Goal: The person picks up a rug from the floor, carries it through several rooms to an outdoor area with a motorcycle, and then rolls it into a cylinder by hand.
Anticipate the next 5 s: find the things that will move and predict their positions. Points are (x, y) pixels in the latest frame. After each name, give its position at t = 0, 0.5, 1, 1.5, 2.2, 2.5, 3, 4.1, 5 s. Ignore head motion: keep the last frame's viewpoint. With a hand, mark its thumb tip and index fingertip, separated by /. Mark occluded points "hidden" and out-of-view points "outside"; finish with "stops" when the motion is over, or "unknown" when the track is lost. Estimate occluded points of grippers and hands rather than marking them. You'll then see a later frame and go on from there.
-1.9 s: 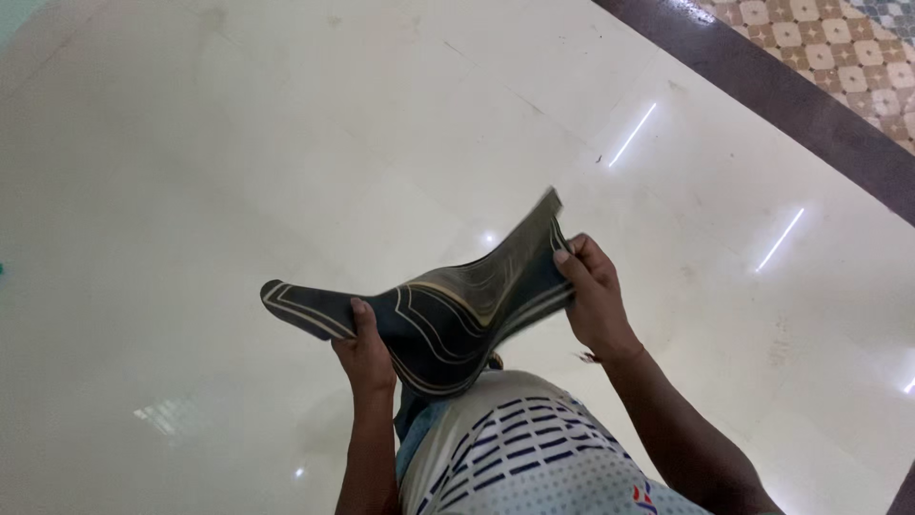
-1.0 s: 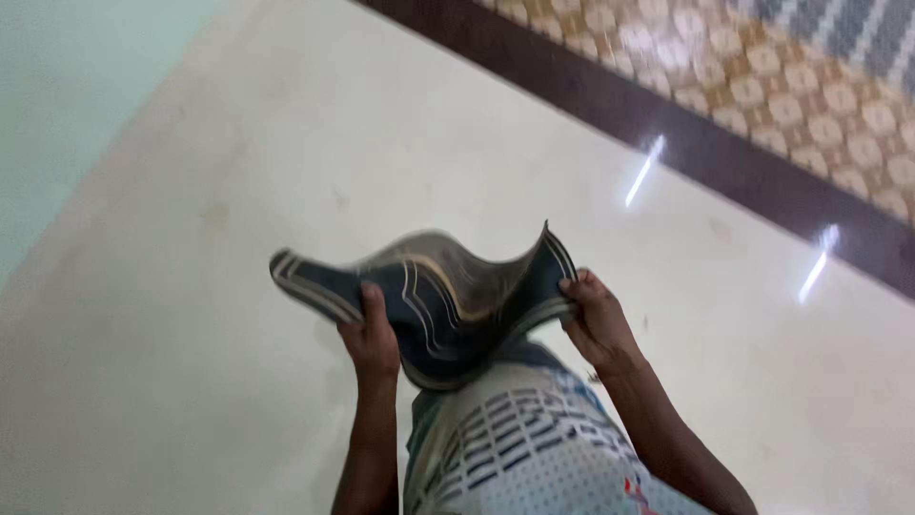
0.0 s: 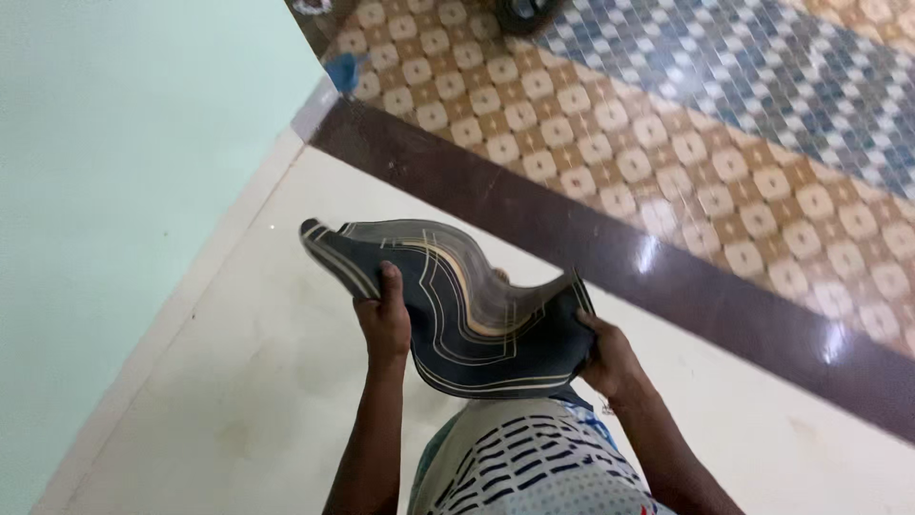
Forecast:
black and grey rug with gold lines: (465, 308) (505, 129) (632, 44) outside outside outside outside (569, 72) outside
left hand: (384, 258)/(393, 282) (401, 124)/(399, 150) (337, 110)/(336, 118) (279, 147)/(287, 160) (352, 37)/(367, 32) (385, 2)/(391, 17) outside (337, 16)/(346, 44) (299, 62)/(307, 77)
right hand: (583, 310)/(562, 307) (611, 100)/(591, 98) (687, 11)/(689, 8) (284, 17)/(285, 26) outside outside (358, 59)/outside (568, 32)/(575, 43) outside

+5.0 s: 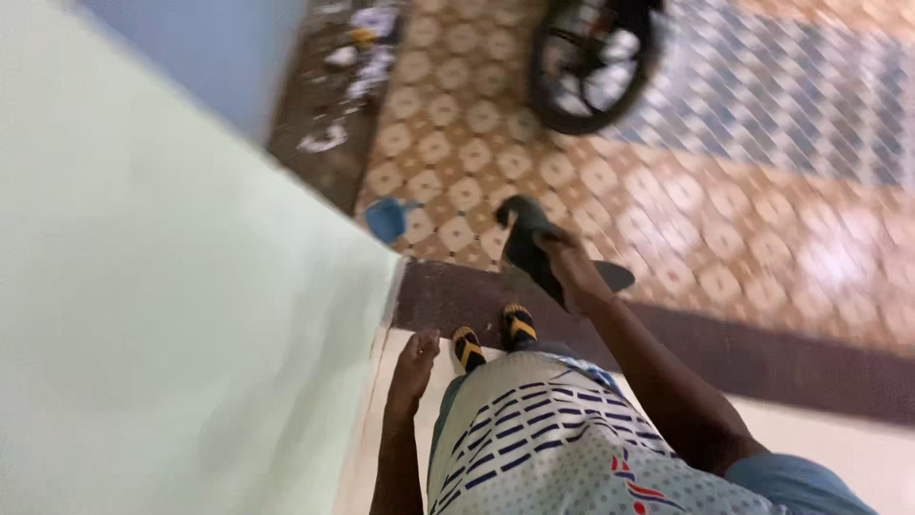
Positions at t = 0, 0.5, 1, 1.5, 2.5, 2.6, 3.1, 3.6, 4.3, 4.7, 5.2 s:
black and grey rug with gold lines: (536, 255) (623, 360) (670, 307) (630, 250) (710, 285) (764, 278) (681, 291) (727, 245) (765, 292) (691, 266) (675, 267)
left hand: (437, 339)/(433, 334) (579, 353)/(563, 251) (637, 308)/(623, 291) (637, 221)/(623, 210) (615, 209)/(615, 202) (613, 203)/(629, 190) (642, 189)/(635, 197) (629, 205)/(627, 208) (608, 173)/(631, 197) (622, 193)/(623, 198) (599, 211)/(598, 205)
right hand: (539, 239)/(530, 236) (653, 350)/(644, 324) (853, 288)/(804, 263) (655, 353)/(636, 332) (825, 397)/(819, 383) (896, 426)/(892, 402) (807, 343)/(795, 332) (772, 345)/(749, 346) (882, 445)/(907, 411) (791, 338)/(775, 324) (767, 350)/(762, 329)

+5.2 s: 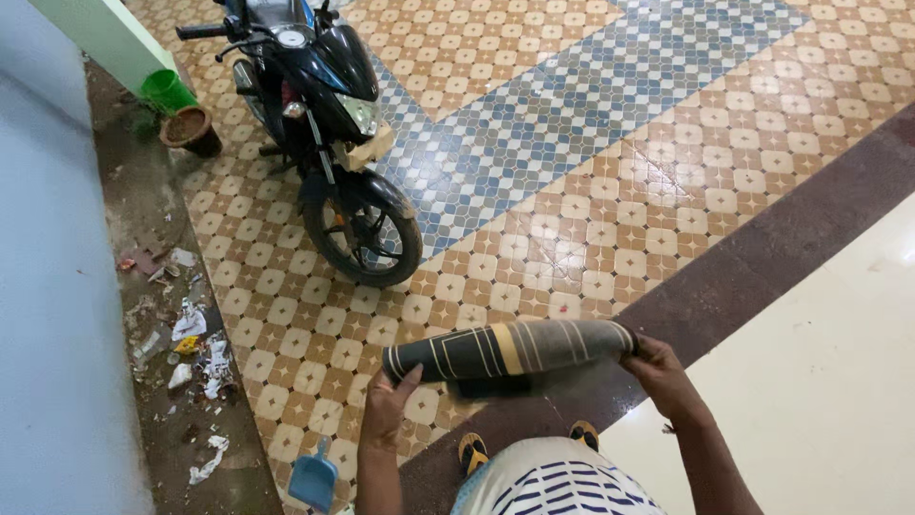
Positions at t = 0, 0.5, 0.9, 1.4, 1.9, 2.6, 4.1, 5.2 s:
black and grey rug with gold lines: (508, 353) (512, 349) (509, 367) (496, 331) (539, 334) (542, 370) (519, 372) (521, 373)
left hand: (418, 368)/(418, 359) (409, 372)/(415, 366) (436, 381)/(438, 380) (398, 364)/(388, 347) (429, 395)/(437, 379) (404, 390)/(410, 385) (386, 392)/(393, 385) (419, 373)/(426, 372)
right hand: (618, 354)/(604, 336) (650, 351)/(627, 351) (603, 377)/(595, 353) (599, 369)/(594, 375) (682, 365)/(663, 354) (693, 378)/(677, 367) (689, 380)/(668, 367) (648, 358)/(618, 369)

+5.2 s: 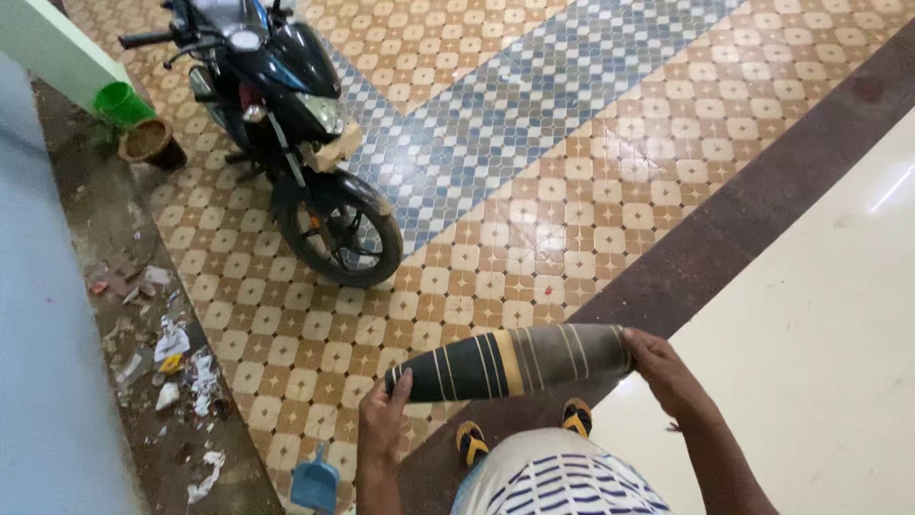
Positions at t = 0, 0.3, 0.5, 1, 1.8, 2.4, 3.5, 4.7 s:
black and grey rug with gold lines: (508, 362) (523, 356) (517, 372) (519, 362) (533, 334) (516, 338) (504, 374) (506, 348)
left hand: (407, 372)/(413, 370) (379, 385)/(393, 372) (397, 370)/(404, 357) (365, 380)/(387, 370) (400, 383)/(412, 384) (380, 385)/(382, 373) (411, 366)/(402, 367) (380, 396)/(377, 384)
right hand: (630, 336)/(602, 349) (673, 341)/(653, 336) (646, 359)/(637, 334) (698, 339)/(639, 349) (674, 333)/(646, 323) (669, 352)/(649, 327) (610, 351)/(604, 360) (652, 360)/(638, 331)

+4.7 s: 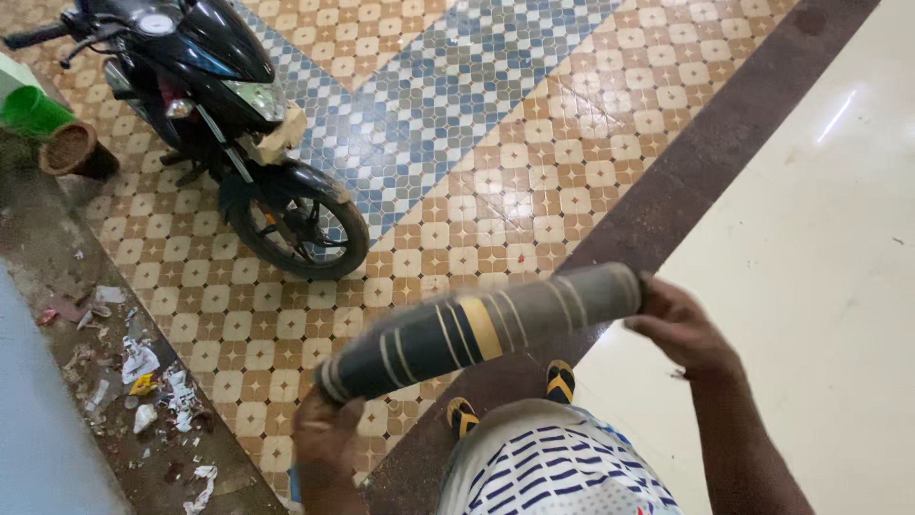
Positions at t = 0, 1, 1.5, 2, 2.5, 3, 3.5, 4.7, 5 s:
black and grey rug with gold lines: (480, 328) (476, 287) (485, 338) (474, 323) (507, 335) (576, 357) (617, 369) (763, 298) (684, 317)
left hand: (359, 393)/(355, 382) (365, 357)/(368, 351) (379, 352)/(374, 347) (351, 373)/(356, 372) (390, 358)/(392, 336) (431, 317)/(442, 306) (543, 286)/(545, 291) (644, 204)/(652, 205) (635, 223)/(627, 232)
right hand: (622, 322)/(606, 294) (607, 289)/(598, 281) (575, 308)/(573, 305) (613, 317)/(603, 296) (619, 318)/(606, 316) (718, 404)/(714, 383) (741, 416)/(725, 414) outside/(903, 436) (794, 407)/(775, 405)

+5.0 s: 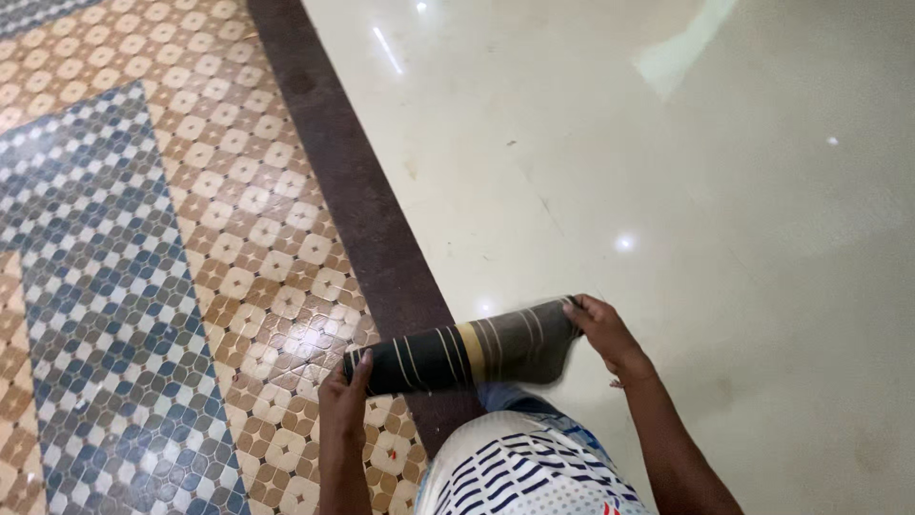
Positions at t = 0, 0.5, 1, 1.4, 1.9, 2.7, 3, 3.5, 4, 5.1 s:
black and grey rug with gold lines: (469, 353) (470, 251) (470, 264) (489, 114) (516, 8) outside outside outside outside outside
left hand: (367, 356)/(372, 356) (332, 337)/(329, 310) (362, 215)/(370, 222) (408, 51)/(393, 70) outside/(421, 4) outside outside outside outside outside
right hand: (568, 311)/(562, 318) (641, 255)/(631, 229) (581, 229)/(576, 233) (562, 127)/(570, 130) (611, 14)/(605, 19) outside outside outside outside outside

